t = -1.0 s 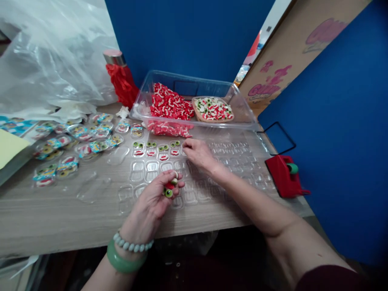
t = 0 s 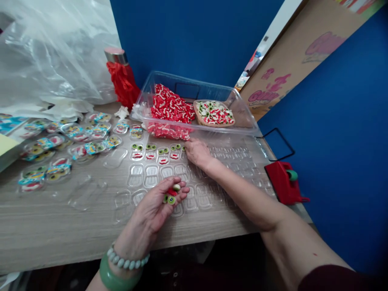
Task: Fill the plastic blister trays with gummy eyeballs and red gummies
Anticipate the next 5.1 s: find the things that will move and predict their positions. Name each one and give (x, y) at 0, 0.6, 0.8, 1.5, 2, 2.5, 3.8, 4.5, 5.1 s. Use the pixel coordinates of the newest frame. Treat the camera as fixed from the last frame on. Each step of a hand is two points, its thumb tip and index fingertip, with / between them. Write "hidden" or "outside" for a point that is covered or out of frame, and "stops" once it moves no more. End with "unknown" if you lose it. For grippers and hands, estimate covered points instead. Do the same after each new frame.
handful of eyeball and red gummies: (172, 195) (170, 194) (176, 205) (181, 194) (178, 196) (175, 194) (178, 200) (174, 198) (173, 195)
green gummy eyeball: hidden hidden hidden (189, 176) (190, 173) (204, 143) (194, 148) stops
green gummy eyeball: hidden hidden hidden hidden hidden (182, 175) (184, 181) (198, 149) (198, 148)
left hand: (176, 181)/(179, 179) (174, 178)/(176, 174) (185, 189)/(187, 182) (188, 181)/(186, 177) (187, 183)/(186, 178) (182, 178)/(180, 175) (187, 183)/(185, 178) (181, 180)/(183, 179) (172, 175)/(182, 176)
right hand: (188, 148)/(186, 150) (180, 180)/(173, 182) (185, 192)/(178, 192) (192, 171)/(189, 174) (191, 176)/(189, 175) (204, 147)/(200, 148) (188, 181)/(185, 183) (199, 150)/(196, 150) (200, 151)/(195, 152)

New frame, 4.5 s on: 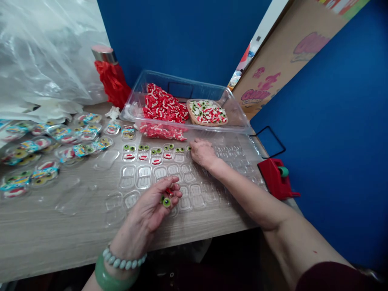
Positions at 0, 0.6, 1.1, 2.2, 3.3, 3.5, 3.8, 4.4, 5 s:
handful of eyeball and red gummies: (167, 198) (165, 195) (169, 200) (166, 201) (165, 209) (161, 205) (154, 203) (152, 196) (162, 204)
green gummy eyeball: hidden (168, 183) (173, 184) (200, 145) stops
red and white gummy teeth: hidden hidden hidden hidden (171, 193) (174, 177) (179, 157) stops
green gummy eyeball: hidden hidden hidden hidden hidden hidden (156, 204) (152, 198) (203, 147)
left hand: (174, 180)/(176, 178) (165, 175)/(175, 175) (170, 179)/(175, 178) (173, 183)/(175, 178) (177, 191)/(180, 177) (170, 185)/(173, 177) (159, 179)/(164, 174) (148, 171)/(163, 166) (171, 184)/(175, 182)
right hand: (193, 149)/(190, 149) (194, 150)/(189, 151) (178, 186)/(173, 190) (202, 150)/(199, 149) (174, 190)/(167, 195) (177, 173)/(172, 176) (181, 158)/(177, 158) (158, 199)/(149, 197) (205, 150)/(204, 148)

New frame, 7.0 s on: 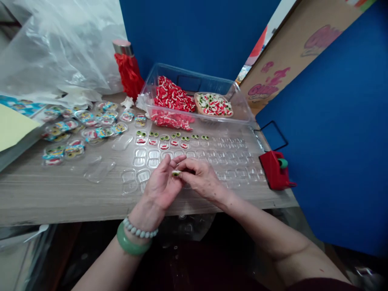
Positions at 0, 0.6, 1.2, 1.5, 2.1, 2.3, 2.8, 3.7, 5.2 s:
handful of eyeball and red gummies: (175, 174) (185, 176) hidden hidden hidden hidden hidden hidden hidden
green gummy eyeball: hidden (187, 174) (221, 135) (214, 137) stops
green gummy eyeball: hidden hidden (192, 173) (188, 174) (192, 167) (199, 164) (217, 138) stops
left hand: (171, 157)/(182, 158) (187, 176)/(187, 172) (196, 167)/(199, 165) (192, 168)/(194, 165) (192, 160)/(197, 159) (199, 158)/(204, 157) (194, 165)/(197, 163) (190, 166)/(194, 165) (185, 160)/(186, 160)
right hand: (178, 173)/(175, 176) (190, 173)/(186, 176) (224, 138)/(218, 138) (214, 138)/(211, 139) unknown

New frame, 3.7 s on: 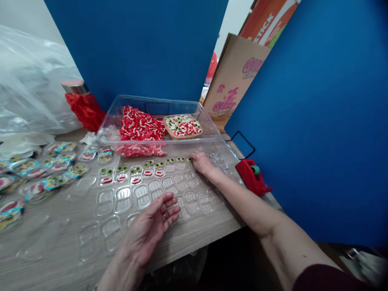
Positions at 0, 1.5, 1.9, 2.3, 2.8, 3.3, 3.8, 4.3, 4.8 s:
handful of mostly red gummies: hidden (187, 115) (179, 137) (151, 218) (161, 229) (175, 228) (182, 210) (183, 204) (190, 206)
green gummy eyeball: hidden hidden hidden hidden (163, 227) (206, 184) (201, 156) stops
left hand: (166, 199)/(171, 196) (160, 193)/(162, 191) (161, 186)/(170, 185) (158, 205)/(163, 199) (156, 214)/(167, 207) (179, 214)/(181, 206) (186, 199)/(185, 195) (186, 192)/(188, 185) (195, 194)/(196, 188)
right hand: (194, 159)/(191, 162) (184, 115)/(183, 114) (174, 137)/(174, 132) (150, 228)/(151, 221) (168, 217)/(163, 208) (205, 183)/(202, 179) (203, 157)/(200, 155) (196, 170)/(191, 169) unknown

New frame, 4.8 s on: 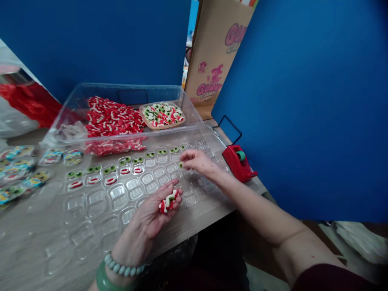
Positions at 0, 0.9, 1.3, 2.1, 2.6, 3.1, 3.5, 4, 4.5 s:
handful of mostly red gummies: (169, 201) (166, 200) (166, 200) (165, 199) (163, 199) (166, 204) (167, 203) (149, 204) (146, 201)
red and white gummy teeth: hidden hidden hidden hidden hidden (173, 189) (179, 155) (149, 163) (152, 164)
left hand: (174, 189)/(176, 182) (168, 190)/(171, 183) (168, 191)/(171, 183) (168, 190)/(170, 183) (165, 190)/(165, 184) (171, 191)/(172, 187) (166, 189)/(171, 188) (150, 194)/(154, 187) (147, 192)/(147, 184)

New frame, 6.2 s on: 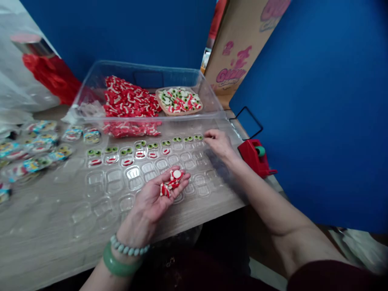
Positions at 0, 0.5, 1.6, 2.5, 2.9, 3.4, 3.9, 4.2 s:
handful of mostly red gummies: (172, 183) (173, 188) (176, 188) (169, 189) (166, 186) (163, 186) (174, 192) (177, 195)
green gummy eyeball: (176, 174) (182, 174) (210, 133) stops
red and white gummy teeth: hidden hidden hidden (172, 176) (171, 159) (174, 148) stops
left hand: (171, 176)/(176, 168) (176, 179)/(178, 172) (180, 178)/(182, 173) (171, 179)/(174, 174) (167, 176)/(169, 170) (164, 177)/(168, 168) (177, 182)/(178, 172) (180, 182)/(183, 176)
right hand: (203, 142)/(198, 141) (183, 173)/(183, 175) (212, 136)/(207, 136) (177, 173)/(175, 176) (175, 157)/(173, 161) (176, 147)/(173, 149) (182, 178)/(176, 181) (186, 184)/(179, 186)

